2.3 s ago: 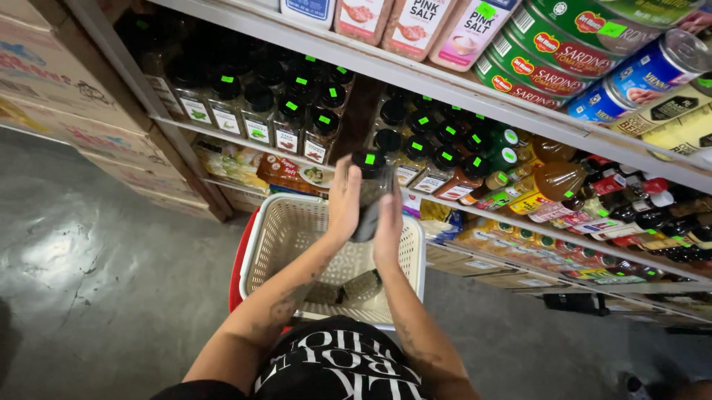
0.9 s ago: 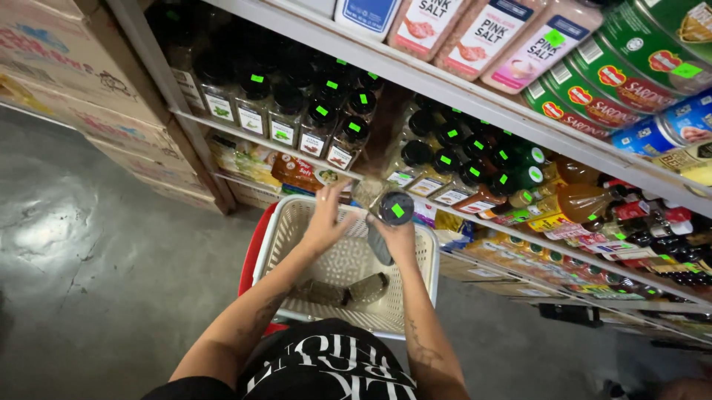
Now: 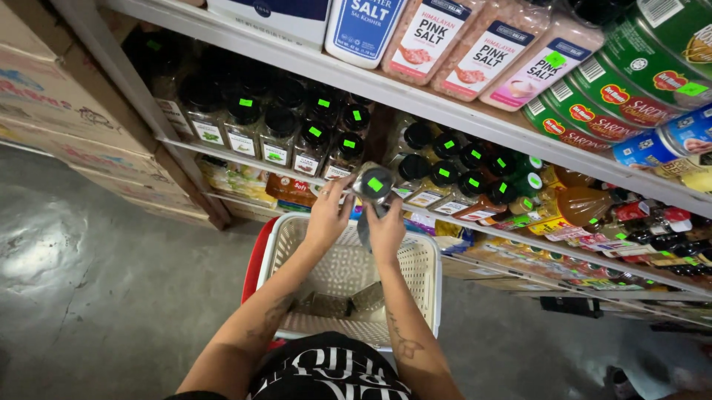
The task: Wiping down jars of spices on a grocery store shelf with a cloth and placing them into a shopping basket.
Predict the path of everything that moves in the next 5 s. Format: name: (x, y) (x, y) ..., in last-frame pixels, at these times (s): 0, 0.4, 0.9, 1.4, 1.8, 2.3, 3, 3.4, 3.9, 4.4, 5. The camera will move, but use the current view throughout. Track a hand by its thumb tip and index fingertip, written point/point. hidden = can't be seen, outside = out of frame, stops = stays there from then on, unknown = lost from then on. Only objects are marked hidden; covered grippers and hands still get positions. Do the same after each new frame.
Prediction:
gray cloth: (365, 228) (358, 227) (358, 225) (358, 245) (359, 246) (365, 300) (336, 297) (351, 273) (392, 257) (402, 255) (401, 270)
black-lidded basil jar: (370, 186) (371, 182) (375, 171) (376, 158) (370, 159) stops
black-lidded basil jar: hidden hidden hidden hidden hidden (289, 297) (295, 291) (334, 277) (376, 241) (396, 255) (388, 253)
left hand: (350, 197)/(351, 176) (354, 205)/(350, 176) (350, 214)/(354, 185) (369, 192)/(359, 172) (369, 199)/(359, 179) (349, 287)/(347, 290) (307, 288)/(293, 280) (339, 275)/(339, 263) (387, 262)/(363, 217) (395, 266)/(396, 225) (388, 221)/(373, 204)
right hand: (365, 204)/(389, 195) (362, 202)/(387, 190) (355, 213)/(375, 188) (358, 204)/(375, 177) (357, 205)/(370, 181) (361, 280)/(368, 278) (335, 294)/(337, 288) (357, 254)/(360, 243) (409, 240)/(399, 229) (411, 218)/(413, 217) (410, 226)/(407, 209)

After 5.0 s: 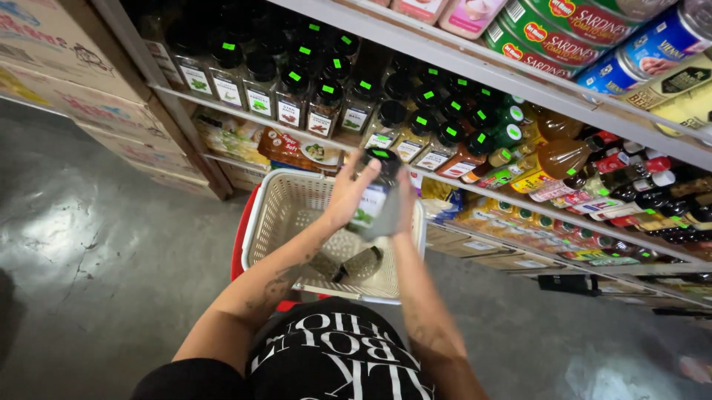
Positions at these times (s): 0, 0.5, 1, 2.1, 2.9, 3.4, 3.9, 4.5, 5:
gray cloth: (387, 217) (389, 209) (380, 206) (384, 210) (369, 195) (360, 188) (359, 181) (384, 191) (391, 169)
black-lidded basil jar: (372, 193) (371, 179) (390, 173) (374, 170) (365, 164) (364, 154) (358, 150) (368, 169) (355, 155)
left hand: (372, 162)/(360, 149) (370, 149)/(368, 141) (388, 167)/(377, 140) (354, 142)/(366, 137) (358, 143)/(361, 136) (355, 146)/(358, 143) (343, 136)/(354, 152) (366, 149)/(350, 133) (334, 132)/(351, 136)
right hand: (397, 171)/(396, 156) (396, 174)/(391, 154) (419, 159)/(404, 146) (403, 164)/(385, 154) (393, 164)/(390, 145) (383, 161)/(391, 138) (373, 154)/(395, 127) (399, 150)/(384, 144) (415, 160)/(411, 146)

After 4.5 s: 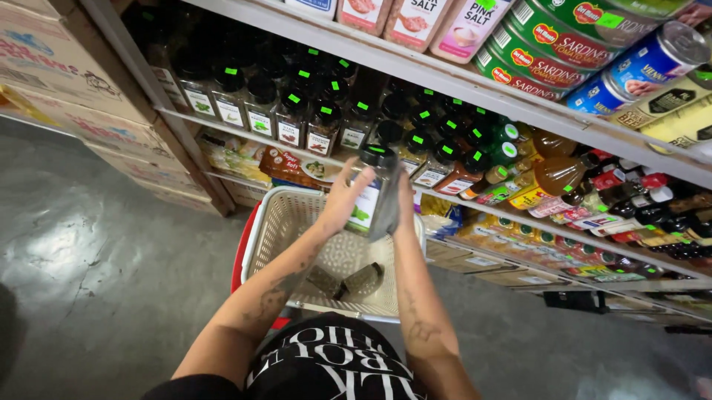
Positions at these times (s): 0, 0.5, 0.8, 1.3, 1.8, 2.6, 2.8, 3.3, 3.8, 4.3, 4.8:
gray cloth: (385, 210) (391, 189) (390, 183) (385, 193) (359, 193) (351, 218) (349, 242) (355, 219) (352, 205) (349, 196) (355, 189)
black-lidded basil jar: (368, 189) (356, 175) (370, 184) (367, 191) (358, 174) (337, 168) (356, 188) (362, 184) (357, 165) (355, 156) (357, 139)
left hand: (367, 170)/(352, 154) (336, 153)/(353, 157) (360, 170)/(360, 150) (385, 208)/(363, 163) (350, 170)/(348, 156) (320, 158)/(327, 142) (338, 178)/(335, 152) (342, 195)/(340, 164) (337, 181)/(339, 150) (341, 172)/(336, 150) (342, 178)/(339, 158)
right hand: (399, 170)/(386, 165) (414, 180)/(412, 167) (399, 176)/(403, 165) (391, 165)/(386, 158) (376, 180)/(396, 155) (367, 192)/(376, 177) (342, 218)/(372, 183) (363, 200)/(378, 180) (359, 184)/(377, 172) (357, 177)/(375, 168) (352, 187)/(366, 166)

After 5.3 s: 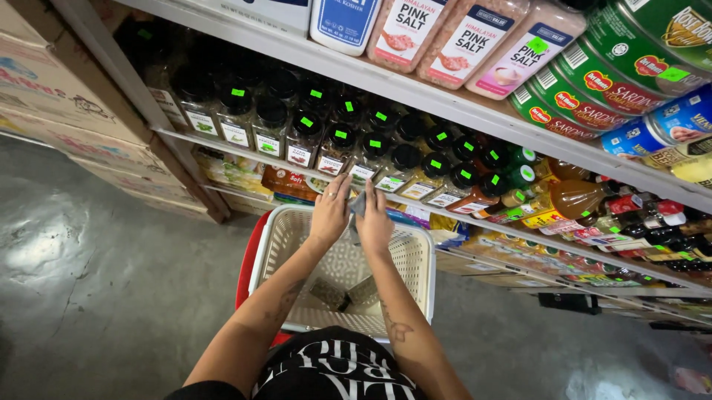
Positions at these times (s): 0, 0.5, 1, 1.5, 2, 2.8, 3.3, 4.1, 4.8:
gray cloth: (357, 211) (354, 217) (353, 204) (353, 202) (353, 282) (344, 290) (371, 250) (440, 211) (394, 241)
black-lidded basil jar: (329, 294) (329, 294) (329, 294) (329, 294) (329, 294) (321, 301) (351, 255) (399, 225) (366, 218)
left hand: (346, 201)/(347, 176) (344, 206)/(348, 173) (346, 203)/(347, 169) (346, 201)/(349, 168) (339, 272)/(338, 259) (324, 283)/(311, 283) (343, 264)/(336, 259) (395, 247)/(385, 197) (347, 191)/(379, 203)
right hand: (359, 213)/(371, 179) (357, 211)/(370, 176) (359, 208)/(369, 172) (358, 207)/(367, 173) (349, 272)/(359, 257) (337, 288)/(348, 293) (363, 247)/(377, 239) (450, 200)/(437, 184) (413, 234)/(410, 214)

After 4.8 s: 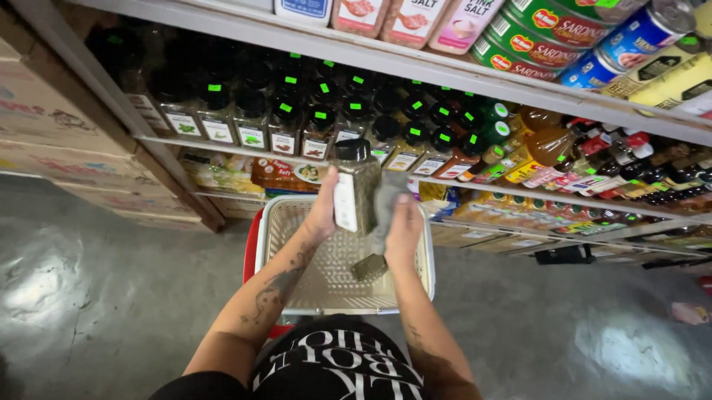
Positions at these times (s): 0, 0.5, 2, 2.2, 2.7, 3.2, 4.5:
gray cloth: (386, 208) (431, 222) (429, 224) (459, 193) (420, 206) (432, 177) (418, 189)
black-lidded basil jar: (355, 188) (360, 209) (403, 195) (398, 197) (405, 204) (412, 190) (398, 196)
left hand: (334, 166)/(367, 175) (334, 169)/(389, 190) (403, 193)/(379, 165) (404, 203)/(380, 168) (402, 224)/(399, 181) (413, 189)/(392, 157) (395, 170)/(373, 159)
right hand: (403, 198)/(398, 181) (444, 196)/(429, 193) (410, 206)/(421, 165) (447, 180)/(452, 162) (405, 159)/(411, 160) (440, 155)/(436, 143) (420, 156)/(430, 126)

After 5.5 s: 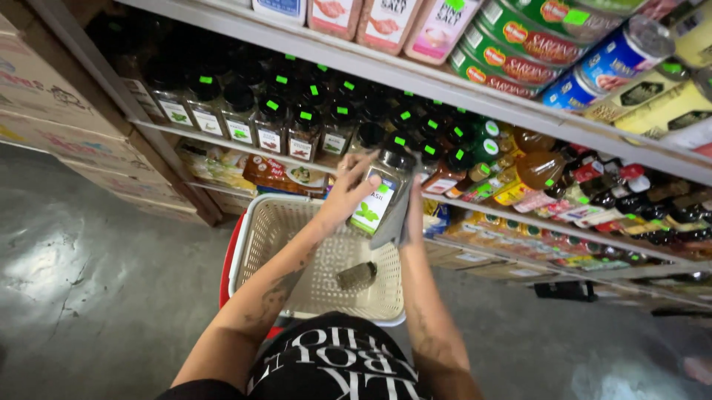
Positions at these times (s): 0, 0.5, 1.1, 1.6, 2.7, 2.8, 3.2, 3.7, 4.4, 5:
gray cloth: (393, 220) (390, 209) (374, 233) (378, 216) (416, 188) (404, 168) (415, 188) (412, 187) (390, 177) (388, 182)
black-lidded basil jar: (380, 189) (376, 200) (366, 174) (360, 167) (383, 187) (376, 190) (388, 183) (388, 183) (375, 178) (370, 179)
left hand: (375, 177)/(373, 154) (375, 183)/(369, 165) (339, 144)/(365, 145) (359, 163)/(353, 146) (393, 204)/(380, 149) (390, 206)/(377, 154) (398, 187)/(382, 146) (387, 162)/(384, 152) (375, 175)/(363, 145) (390, 194)/(374, 147)
right hand: (418, 176)/(408, 154) (407, 165)/(393, 157) (401, 190)/(388, 171) (397, 193)/(400, 174) (434, 155)/(428, 145) (405, 163)/(407, 148) (444, 158)/(426, 147) (430, 162)/(434, 136) (397, 171)/(413, 144) (380, 185)/(392, 174)

